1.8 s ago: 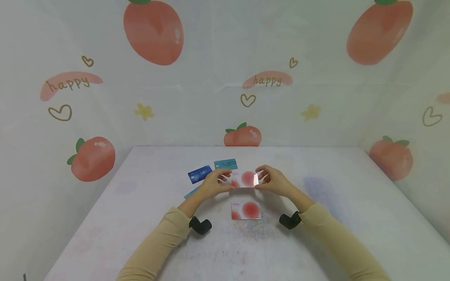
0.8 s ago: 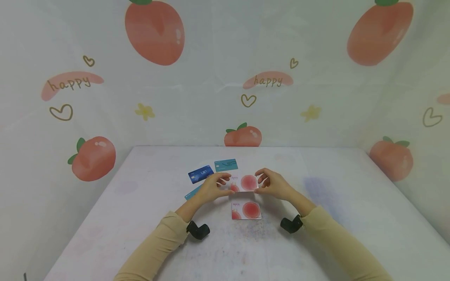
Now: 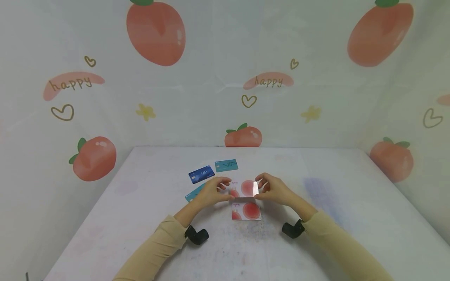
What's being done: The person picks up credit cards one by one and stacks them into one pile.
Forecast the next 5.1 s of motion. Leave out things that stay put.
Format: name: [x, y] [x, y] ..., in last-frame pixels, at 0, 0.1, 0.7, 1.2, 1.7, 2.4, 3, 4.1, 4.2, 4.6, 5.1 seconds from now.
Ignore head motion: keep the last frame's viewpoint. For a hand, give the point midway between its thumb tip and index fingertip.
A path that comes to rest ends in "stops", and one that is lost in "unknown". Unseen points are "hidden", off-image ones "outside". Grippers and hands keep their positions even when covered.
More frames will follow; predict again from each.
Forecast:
white and pink credit card: [244, 189] [244, 190] [245, 194] [245, 198] [245, 200] [246, 204] [246, 206] [246, 210] stops
left hand: [231, 190] [231, 191] [231, 196] [232, 199] [232, 202] [231, 206] [232, 208] [232, 212] stops
right hand: [254, 191] [254, 191] [254, 196] [255, 200] [255, 202] [255, 206] [256, 209] [256, 212] stops

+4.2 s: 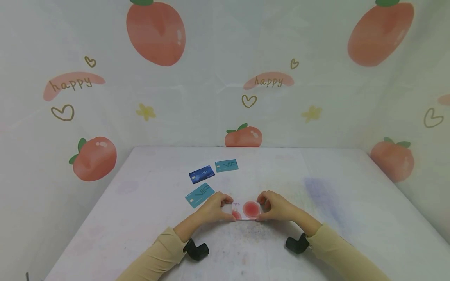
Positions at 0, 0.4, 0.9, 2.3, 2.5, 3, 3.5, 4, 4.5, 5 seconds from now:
left hand: [232, 212] [233, 213] [233, 213] [220, 202] [216, 200] [205, 196] [185, 199] [184, 204] stops
right hand: [256, 213] [256, 213] [256, 214] [252, 204] [248, 198] [233, 189] [216, 187] [205, 190] stops

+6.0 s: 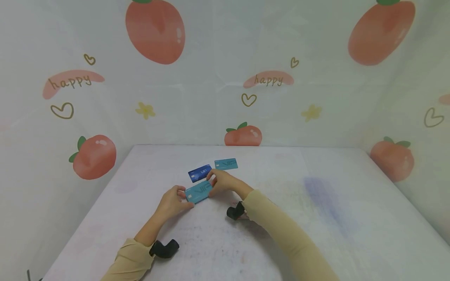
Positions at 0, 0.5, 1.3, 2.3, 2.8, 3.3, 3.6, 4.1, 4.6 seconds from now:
teal VIP card: [199, 192] [200, 189] [207, 189] [217, 191] [221, 191] [226, 193] [230, 194] [233, 195] [237, 196]
left hand: [186, 199] [187, 194] [193, 193] [203, 194] [207, 195] [212, 195] [216, 196] [219, 197] [223, 199]
right hand: [205, 189] [208, 186] [215, 187] [227, 190] [231, 191] [236, 193] [239, 194] [243, 196] [248, 197]

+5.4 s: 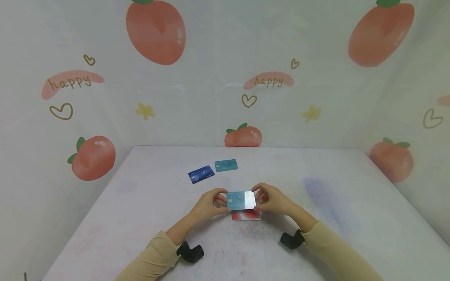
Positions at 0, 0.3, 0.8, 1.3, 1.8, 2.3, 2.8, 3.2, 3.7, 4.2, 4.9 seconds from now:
teal VIP card: [241, 201] [242, 202] [244, 204] [245, 206] [246, 207] stops
left hand: [227, 203] [228, 204] [230, 206] [231, 208] [232, 210] stops
right hand: [251, 202] [252, 203] [254, 205] [256, 208] [256, 209] [256, 211] stops

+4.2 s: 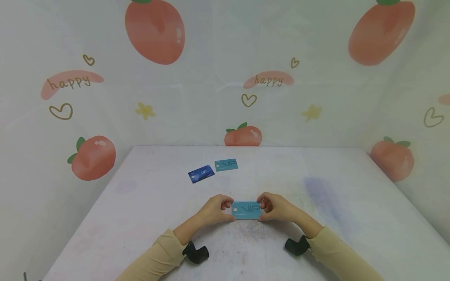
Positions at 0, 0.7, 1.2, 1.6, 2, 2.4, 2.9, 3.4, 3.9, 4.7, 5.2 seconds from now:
left hand: [232, 213] [231, 211] [226, 204] [223, 201] [217, 195] [212, 189] [209, 179] [213, 172] [215, 166] stops
right hand: [257, 213] [257, 213] [257, 209] [256, 202] [253, 191] [247, 183] [240, 174] [236, 168] [234, 164] stops

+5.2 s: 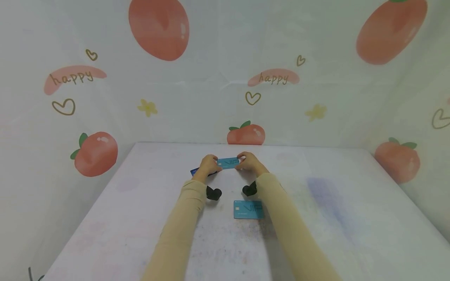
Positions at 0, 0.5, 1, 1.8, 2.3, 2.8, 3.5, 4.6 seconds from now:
teal VIP card: [229, 163] [229, 162] [229, 163] [230, 164] [232, 166] [234, 169] [236, 173] [242, 181]
left hand: [218, 164] [217, 164] [218, 163] [219, 163] [220, 166] [221, 169] [224, 174] [227, 182]
right hand: [235, 163] [235, 162] [235, 163] [238, 164] [240, 166] [242, 169] [246, 173] [252, 181]

